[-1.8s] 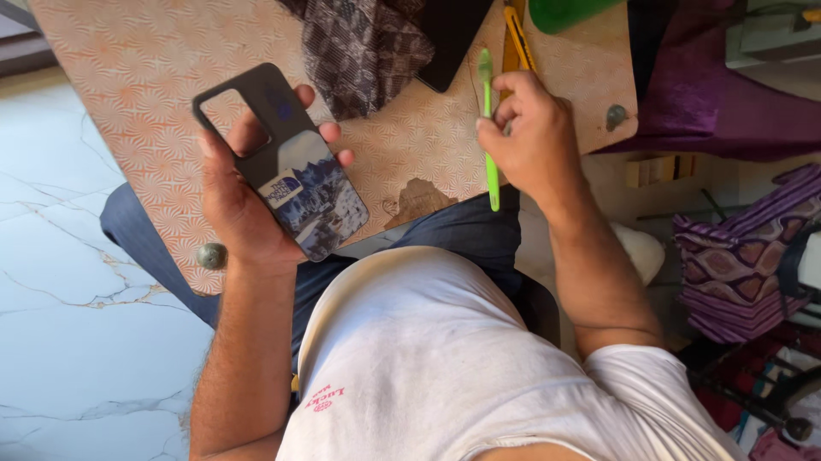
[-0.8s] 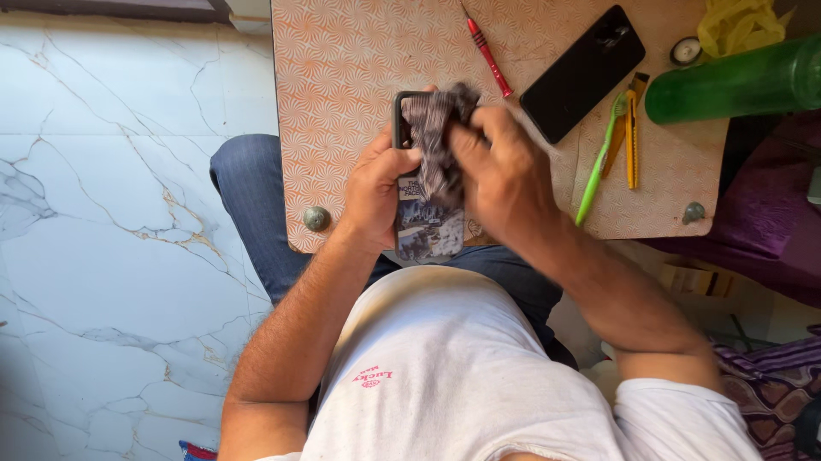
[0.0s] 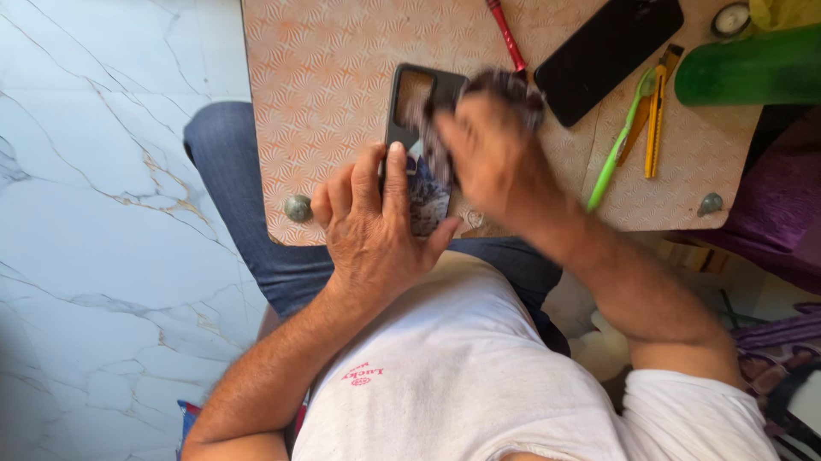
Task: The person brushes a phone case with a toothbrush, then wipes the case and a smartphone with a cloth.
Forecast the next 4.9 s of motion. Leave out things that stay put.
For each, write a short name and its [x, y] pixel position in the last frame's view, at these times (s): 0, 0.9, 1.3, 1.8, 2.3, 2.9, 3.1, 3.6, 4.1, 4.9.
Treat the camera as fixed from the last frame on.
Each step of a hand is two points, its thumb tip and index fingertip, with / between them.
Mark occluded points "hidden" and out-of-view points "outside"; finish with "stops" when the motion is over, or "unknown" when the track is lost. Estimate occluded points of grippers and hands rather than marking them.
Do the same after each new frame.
gray phone case with mountain print: [423, 151] [420, 140] [419, 144] [426, 145] [417, 152] [398, 161] stops
dark patterned cloth: [477, 109] [463, 73] [453, 75] [456, 147] [453, 170] [444, 114] [440, 120] [436, 134] [440, 138] [447, 155]
left hand: [457, 220]/[395, 145] [450, 201]/[385, 132] [454, 205]/[386, 137] [455, 215]/[397, 151] [455, 238]/[398, 170] [442, 198]/[444, 213] [443, 187]/[447, 202] [445, 179]/[449, 192] [442, 193]/[445, 203] [447, 265]/[440, 266]
right hand: [454, 135]/[445, 104] [452, 114]/[440, 64] [452, 106]/[446, 66] [447, 163]/[446, 118] [441, 169]/[448, 134] [433, 145]/[431, 89] [433, 147]/[423, 93] [437, 160]/[421, 105] [438, 173]/[420, 109] [432, 182]/[440, 152]

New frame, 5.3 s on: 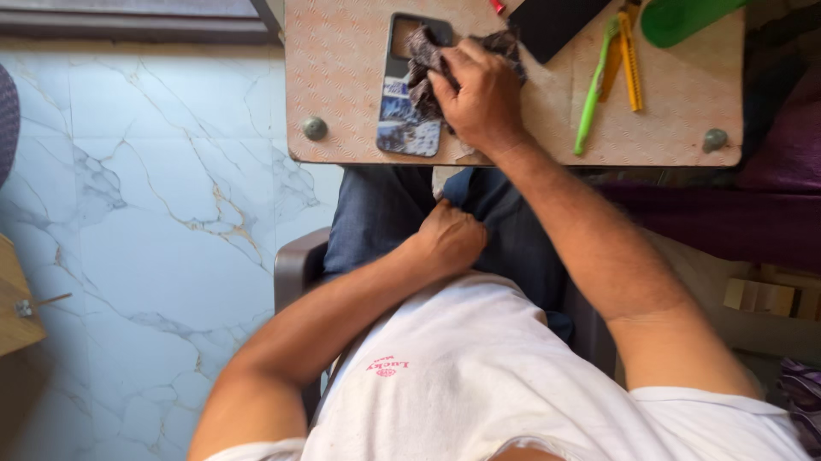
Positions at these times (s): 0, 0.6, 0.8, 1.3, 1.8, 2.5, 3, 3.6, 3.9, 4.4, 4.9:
gray phone case with mountain print: [410, 87] [424, 103] [424, 82] [424, 88] [430, 68] [426, 60] [424, 58] [427, 59] [418, 80] [428, 63] [431, 61]
dark patterned cloth: [439, 64] [493, 79] [446, 81] [437, 40] [445, 31] [443, 50] [445, 44] [454, 44] [400, 11] [450, 1] outside
left hand: [470, 245]/[466, 244] [452, 168]/[387, 79] [445, 150]/[384, 60] [442, 131]/[384, 44] [434, 116]/[393, 24] [429, 109]/[380, 20] [428, 107]/[377, 19] [432, 106]/[378, 22] [426, 103]/[377, 16] [425, 111]/[376, 19] [426, 110]/[376, 20]
right hand: [432, 71]/[441, 53] [491, 73]/[488, 70] [463, 100]/[453, 68] [442, 71]/[430, 39] [456, 42]/[454, 5] [459, 71]/[432, 38] [460, 67]/[434, 35] [466, 70]/[443, 37] [415, 36]/[399, 12] [466, 21]/outside [468, 21]/outside

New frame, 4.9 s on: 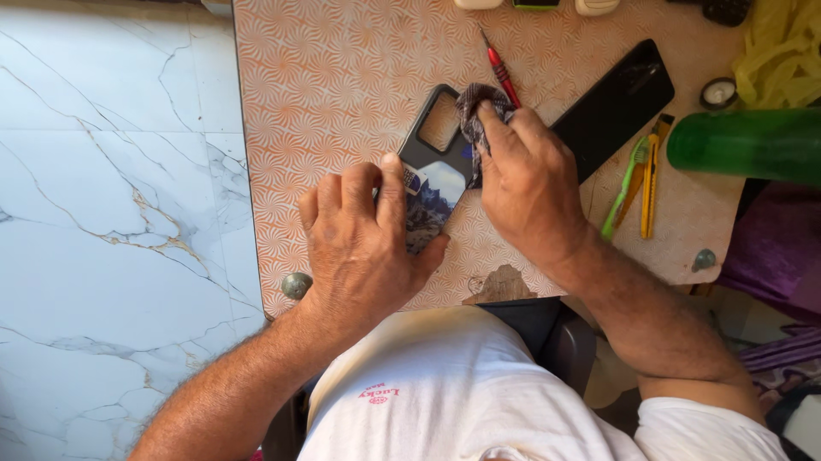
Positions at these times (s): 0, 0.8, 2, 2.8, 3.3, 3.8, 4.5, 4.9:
gray phone case with mountain print: [437, 169] [433, 180] [436, 154] [440, 162] [434, 170] [456, 181] [451, 240] [402, 176]
dark patterned cloth: [478, 118] [430, 101] [385, 205] [421, 216] [466, 116] [441, 220] [531, 174] [474, 222]
left hand: [438, 241]/[393, 156] [438, 244]/[393, 160] [425, 249]/[336, 190] [421, 257]/[374, 194] [440, 262]/[385, 182] [439, 267]/[410, 176] [435, 345]/[471, 227] [383, 231]/[439, 151]
right hand: [485, 146]/[481, 107] [453, 114]/[431, 85] [404, 221]/[376, 198] [449, 232]/[434, 211] [469, 137]/[479, 107] [466, 230]/[456, 228] [560, 179]/[543, 158] [475, 250]/[488, 218]

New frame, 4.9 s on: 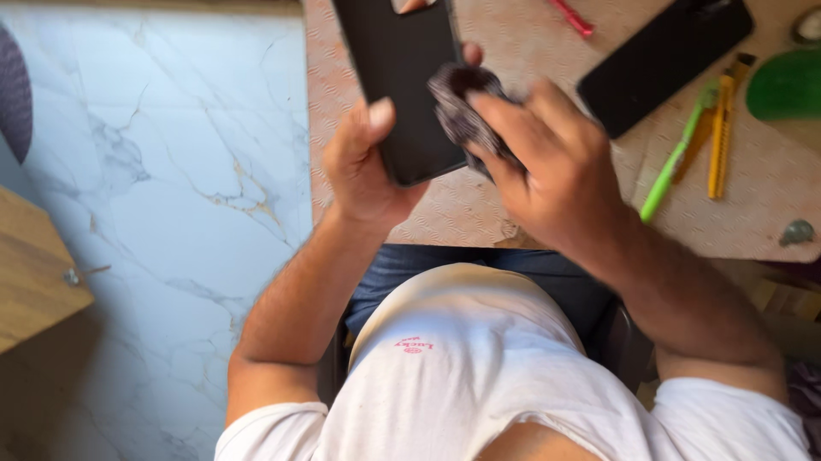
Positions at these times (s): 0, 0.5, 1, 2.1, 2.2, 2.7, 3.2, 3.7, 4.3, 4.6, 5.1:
gray phone case with mountain print: [404, 77] [436, 65] [437, 99] [391, 57] [391, 57] [391, 57] [391, 57] [393, 58] [357, 30] stops
dark patterned cloth: [467, 109] [452, 197] [475, 37] [526, 202] [529, 207] [563, 231] [604, 145] [585, 81] [629, 79] [615, 64] [563, 46]
black smartphone: [665, 61] [665, 61] [665, 61] [665, 61] [680, 38] [612, 67] [535, 97] [509, 114] [506, 96] [505, 99] [501, 102]
left hand: [373, 103]/[437, 49] [378, 106]/[440, 44] [419, 113]/[435, 86] [663, 106]/[671, 15] [662, 96]/outside [594, 131]/[615, 6] [532, 151]/[510, 49] [401, 137]/[389, 80] [488, 194]/[435, 110] [489, 193]/[431, 115] [487, 193]/[438, 124]
right hand: [473, 143]/[477, 98] [432, 192]/[429, 178] [470, 79]/[467, 45] [531, 206]/[548, 162] [531, 206]/[548, 167] [560, 256]/[580, 224] [614, 137]/[624, 129] [594, 79]/[605, 49] [688, 66]/[649, 48] [655, 49]/[632, 29] [557, 80]/[542, 57]

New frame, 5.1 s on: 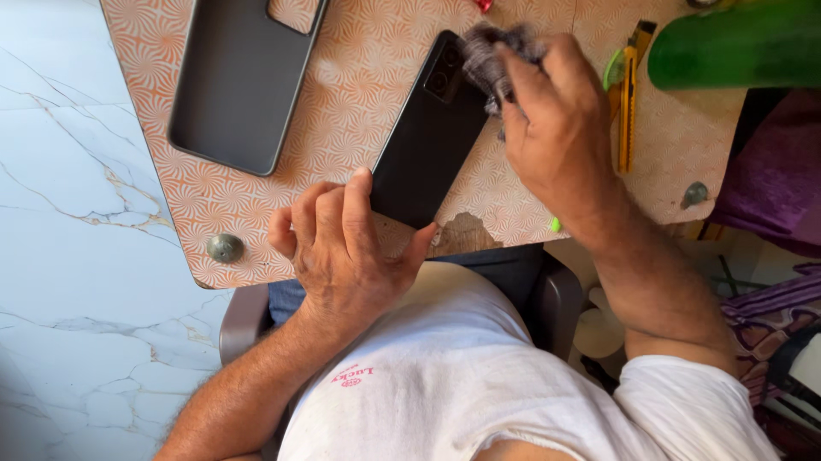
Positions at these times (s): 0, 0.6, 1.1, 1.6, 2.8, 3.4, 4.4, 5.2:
dark patterned cloth: [494, 61] [471, 121] [403, 135] [419, 95] [449, 156] [507, 134] [560, 150] [560, 150]
black smartphone: [431, 131] [424, 147] [434, 120] [422, 154] [448, 123] [439, 140] [439, 144] [453, 126]
left hand: [426, 229]/[363, 170] [428, 232]/[364, 174] [428, 233]/[356, 169] [431, 235]/[349, 161] [430, 233]/[358, 151] [430, 226]/[358, 146] [395, 201]/[342, 142] [418, 220]/[364, 146]
right hand: [490, 100]/[472, 74] [481, 131]/[471, 103] [423, 171]/[404, 147] [423, 133]/[404, 103] [461, 176]/[441, 160] [541, 132]/[516, 133] [506, 211]/[506, 215] [714, 271]/[736, 242]

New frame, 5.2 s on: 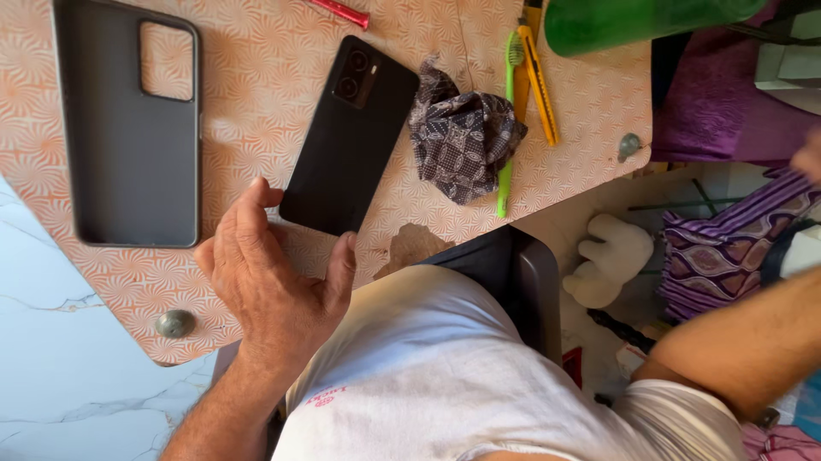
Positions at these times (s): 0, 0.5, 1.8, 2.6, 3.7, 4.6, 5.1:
dark patterned cloth: [462, 138] [462, 138] [348, 161] [311, 144] [414, 139] [446, 191] [446, 191]
black smartphone: [349, 136] [351, 135] [333, 118] [331, 124] [335, 143] [364, 149] [368, 157]
left hand: [346, 236]/[255, 180] [362, 238]/[271, 176] [367, 238]/[250, 178] [355, 239]/[235, 187] [362, 234]/[222, 191] [367, 245]/[251, 185] [369, 250]/[268, 185]
right hand: [638, 223]/[656, 187] [474, 183]/[463, 123] [352, 226]/[327, 182] [336, 174]/[310, 154] [426, 153]/[410, 143] [571, 142]/[605, 136] [567, 137]/[592, 121]

